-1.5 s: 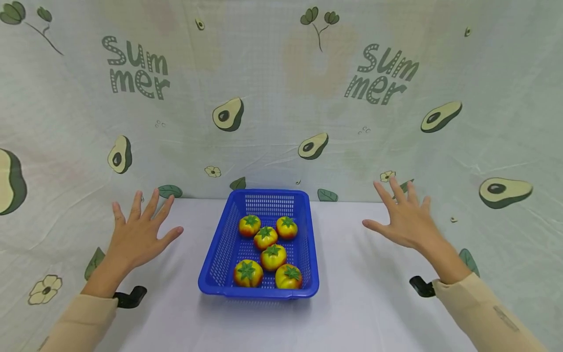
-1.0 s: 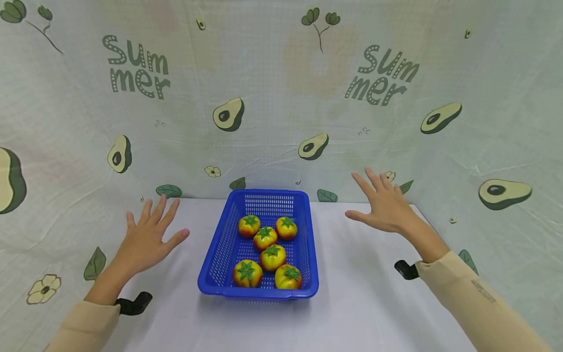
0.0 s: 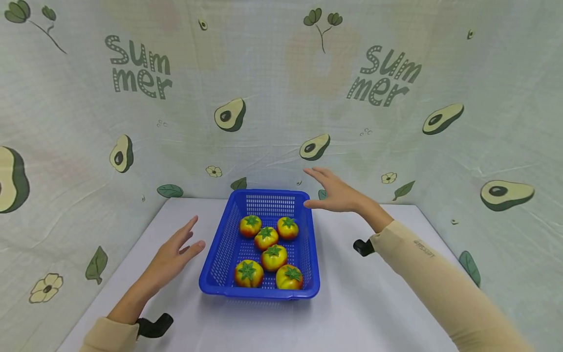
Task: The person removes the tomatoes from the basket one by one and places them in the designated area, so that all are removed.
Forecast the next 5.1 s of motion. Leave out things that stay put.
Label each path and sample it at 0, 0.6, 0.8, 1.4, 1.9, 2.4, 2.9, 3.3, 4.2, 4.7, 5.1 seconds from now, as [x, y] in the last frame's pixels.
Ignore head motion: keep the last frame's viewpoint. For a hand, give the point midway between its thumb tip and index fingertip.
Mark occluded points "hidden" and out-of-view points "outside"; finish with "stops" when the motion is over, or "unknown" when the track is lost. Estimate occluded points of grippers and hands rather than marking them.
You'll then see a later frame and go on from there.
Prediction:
yellow-red tomato: [251, 227] [251, 227] [251, 227] [251, 227] [251, 227] [251, 227] [251, 227] [251, 227] [248, 226] [252, 214] [267, 205]
left hand: [198, 233] [210, 242] [212, 242] [214, 243] stops
right hand: [307, 187] [287, 192] [281, 193] [268, 200] [261, 207] [254, 213] [248, 221] [246, 227] [243, 230] [248, 219] [263, 210]

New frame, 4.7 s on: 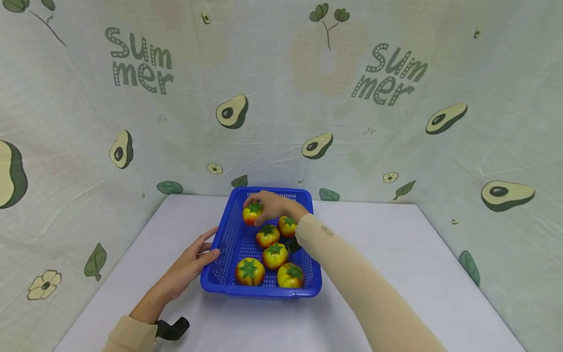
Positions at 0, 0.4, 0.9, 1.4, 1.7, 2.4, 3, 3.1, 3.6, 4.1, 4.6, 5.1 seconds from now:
yellow-red tomato: [253, 213] [269, 204] [294, 200] [315, 197] [327, 198] [344, 207] [341, 217] [340, 218] [337, 221] stops
right hand: [249, 218] [264, 210] [290, 203] [311, 199] [324, 201] [342, 210] [339, 218] [339, 219] [336, 222] [336, 224] [337, 222] [340, 217]

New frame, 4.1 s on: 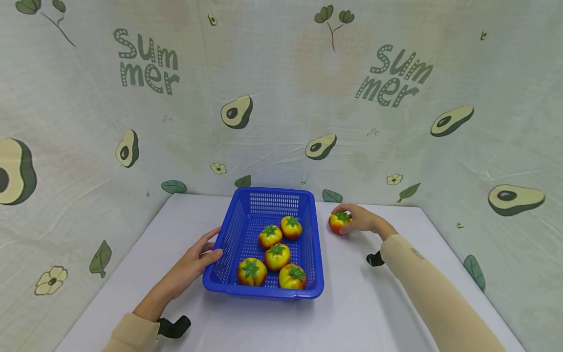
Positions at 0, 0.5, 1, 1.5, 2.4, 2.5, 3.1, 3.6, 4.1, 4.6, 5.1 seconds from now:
right hand: [339, 225] [340, 223] [343, 218] [336, 207] [303, 215] [301, 216] [289, 227] [286, 232] [287, 233] [287, 233] [291, 223]

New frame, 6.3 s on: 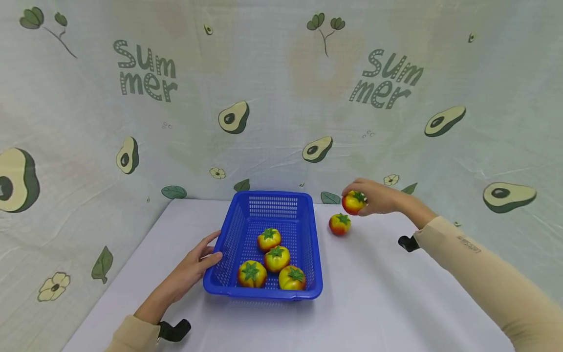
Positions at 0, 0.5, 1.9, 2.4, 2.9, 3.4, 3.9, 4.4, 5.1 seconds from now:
yellow-red tomato: [354, 202] [370, 209] [364, 226] stops
right hand: [354, 208] [369, 214] [363, 231] [365, 231] [360, 221] [341, 210] [317, 209] [296, 217] [284, 228]

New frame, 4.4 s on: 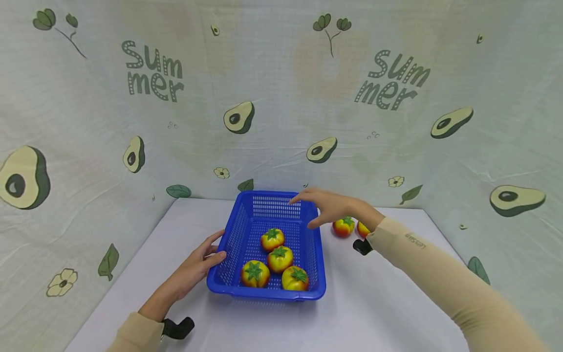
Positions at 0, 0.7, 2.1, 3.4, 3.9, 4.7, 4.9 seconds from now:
yellow-red tomato: [273, 240] [273, 240] [273, 240] [284, 217] [335, 202] [396, 212] [402, 216]
right hand: [300, 217] [287, 229] [269, 239] [284, 220] [335, 204] [396, 214] [402, 217]

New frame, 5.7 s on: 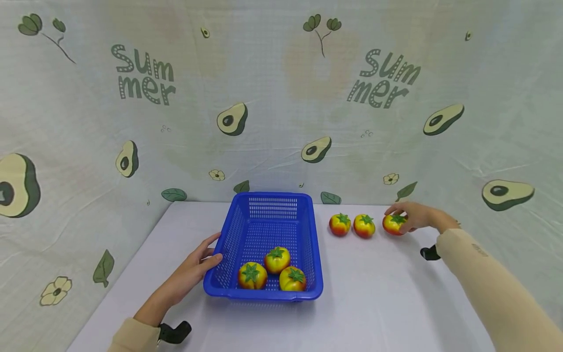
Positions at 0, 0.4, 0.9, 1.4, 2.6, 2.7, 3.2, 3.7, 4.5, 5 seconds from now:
right hand: [396, 226] [396, 230] [397, 230] [388, 216] [338, 204] [332, 204] [313, 211] [298, 221] [282, 251] [279, 259]

